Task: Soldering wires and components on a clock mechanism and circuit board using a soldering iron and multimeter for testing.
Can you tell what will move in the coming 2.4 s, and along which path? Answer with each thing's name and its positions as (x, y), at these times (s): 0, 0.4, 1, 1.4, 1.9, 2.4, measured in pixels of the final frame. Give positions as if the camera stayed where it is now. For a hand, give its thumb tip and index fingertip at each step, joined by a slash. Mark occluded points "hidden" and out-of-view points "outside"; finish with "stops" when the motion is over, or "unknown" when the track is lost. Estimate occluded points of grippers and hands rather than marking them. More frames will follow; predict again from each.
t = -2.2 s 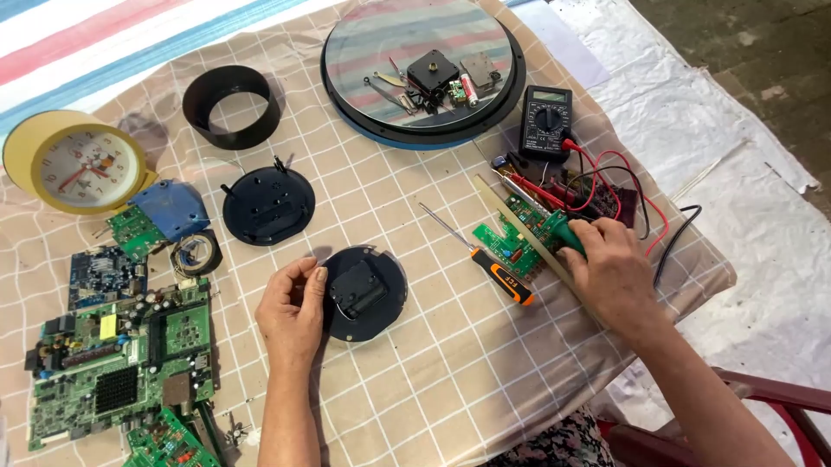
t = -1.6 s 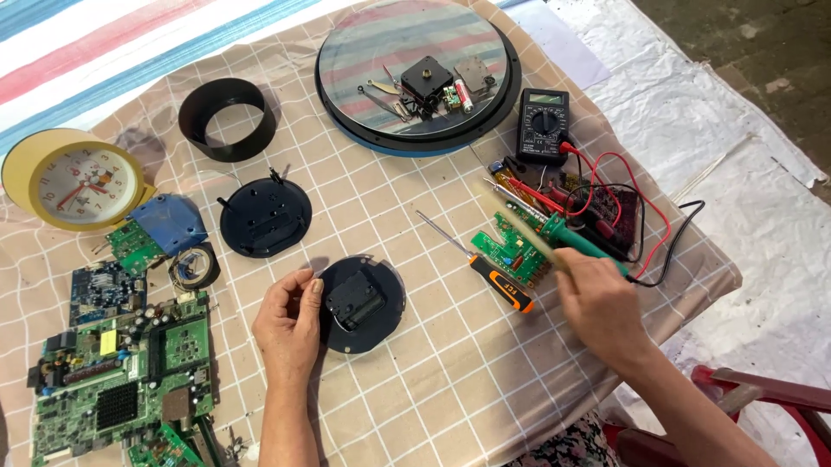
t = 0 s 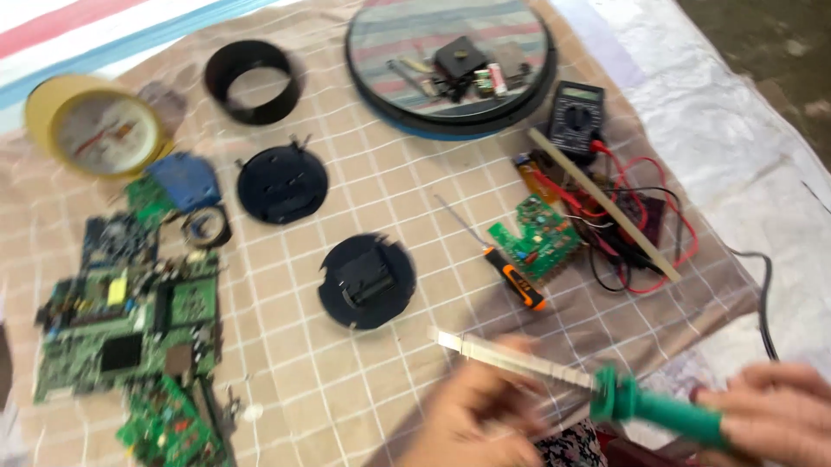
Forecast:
green soldering iron: (630, 400) (551, 350) (737, 263) (709, 233) (697, 244) (695, 242)
left hand: (534, 434)/(531, 367) (515, 347)/(524, 324) (350, 259)/(335, 242) (368, 267)/(355, 248) (350, 263)/(341, 245) (344, 261)/(338, 243)

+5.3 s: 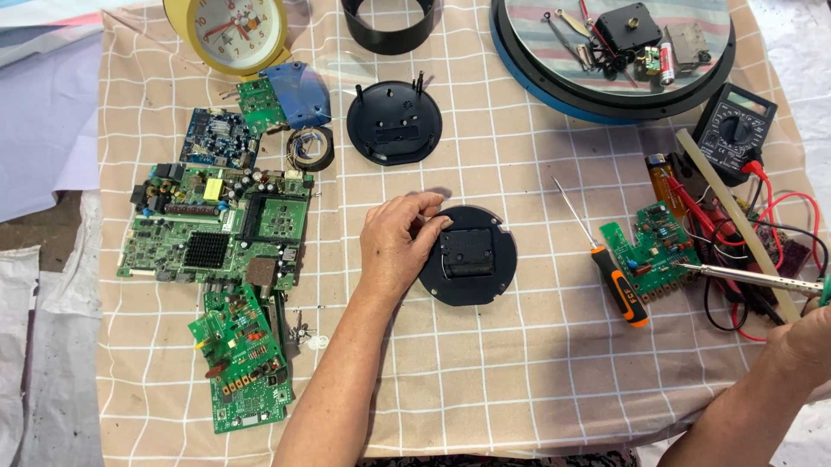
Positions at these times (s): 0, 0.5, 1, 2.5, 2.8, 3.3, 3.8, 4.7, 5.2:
green soldering iron: hidden hidden (795, 174) (575, 216) stops

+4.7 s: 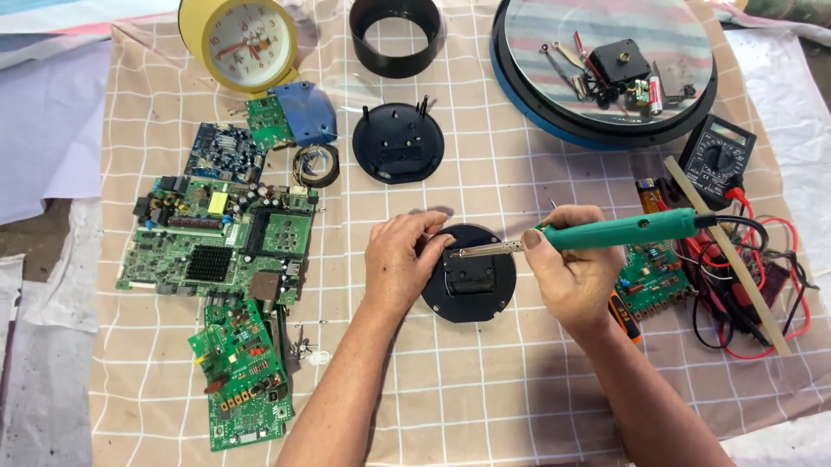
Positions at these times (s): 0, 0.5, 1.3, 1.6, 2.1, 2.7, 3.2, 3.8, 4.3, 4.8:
green soldering iron: (571, 237) (576, 239) (576, 238) (576, 237) (616, 246) outside (817, 353) (826, 352) (819, 338) (824, 339)
black round plate with clock mechanism: (469, 272) (470, 270) (470, 269) (470, 269) (466, 276) (486, 277) (486, 277) (486, 277) (472, 273) (476, 277)
left hand: (453, 238)/(445, 217) (452, 236)/(446, 214) (453, 234)/(447, 213) (453, 235)/(447, 215) (452, 237)/(449, 215) (427, 264)/(445, 256) unknown
right hand: (530, 231)/(542, 229) (531, 230)/(546, 228) (533, 227)/(548, 223) (532, 225)/(548, 224) (567, 232)/(583, 228) (804, 319)/(816, 329) (788, 320)/(801, 333) (791, 321)/(804, 334) (793, 308)/(799, 323) (798, 309)/(799, 328)

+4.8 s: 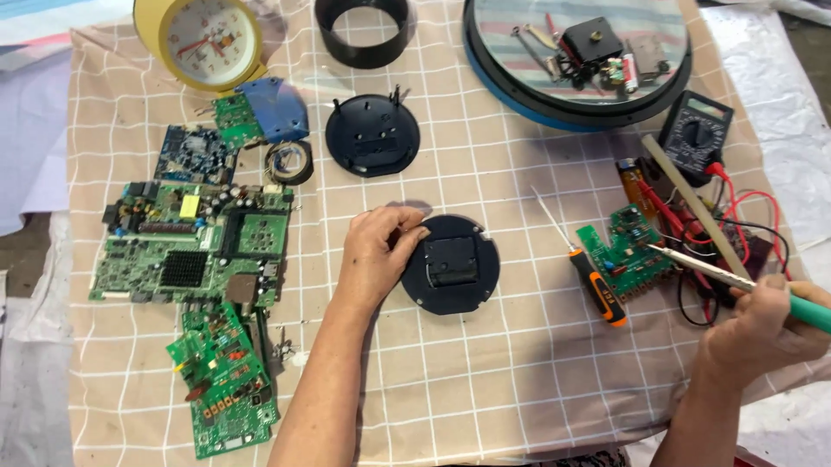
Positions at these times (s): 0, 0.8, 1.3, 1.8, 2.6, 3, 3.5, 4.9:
green soldering iron: (795, 306) (796, 305) (803, 299) (723, 277) (564, 234) (557, 235) (553, 232) (548, 231)

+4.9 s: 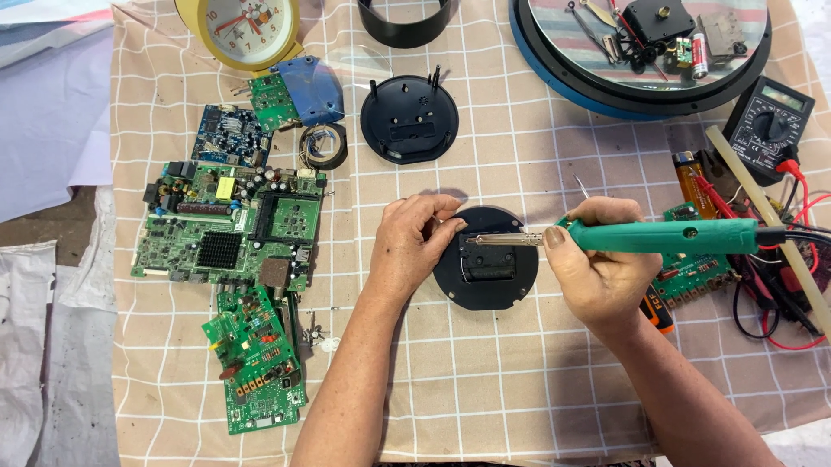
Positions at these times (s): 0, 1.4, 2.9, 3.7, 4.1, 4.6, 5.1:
green soldering iron: (605, 237) (605, 238) (606, 238) outside outside outside outside
right hand: (550, 225)/(570, 219) (546, 226)/(567, 219) (549, 226)/(569, 221) outside outside outside (828, 175)/outside

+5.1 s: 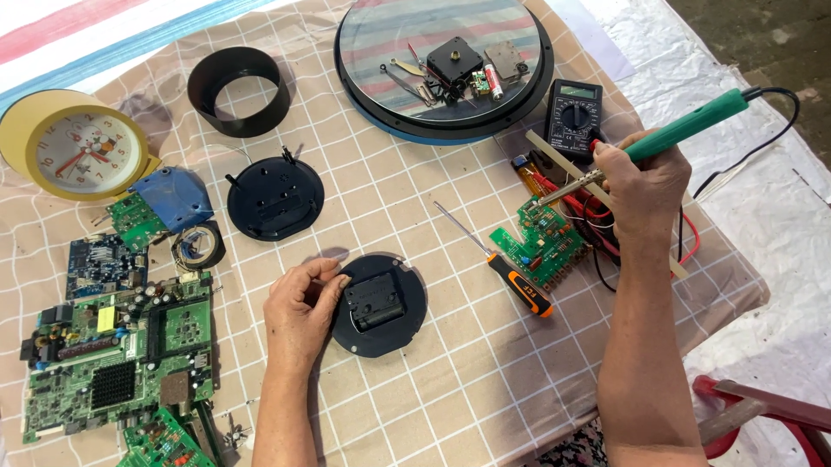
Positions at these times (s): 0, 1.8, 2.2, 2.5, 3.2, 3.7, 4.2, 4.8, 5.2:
green soldering iron: (641, 149) (627, 179) (464, 244) (463, 228) (451, 230) stops
right hand: (599, 144)/(611, 159) (639, 175)/(614, 190) (413, 244)/(435, 228) (418, 227)/(434, 220) (411, 229)/(424, 225) stops

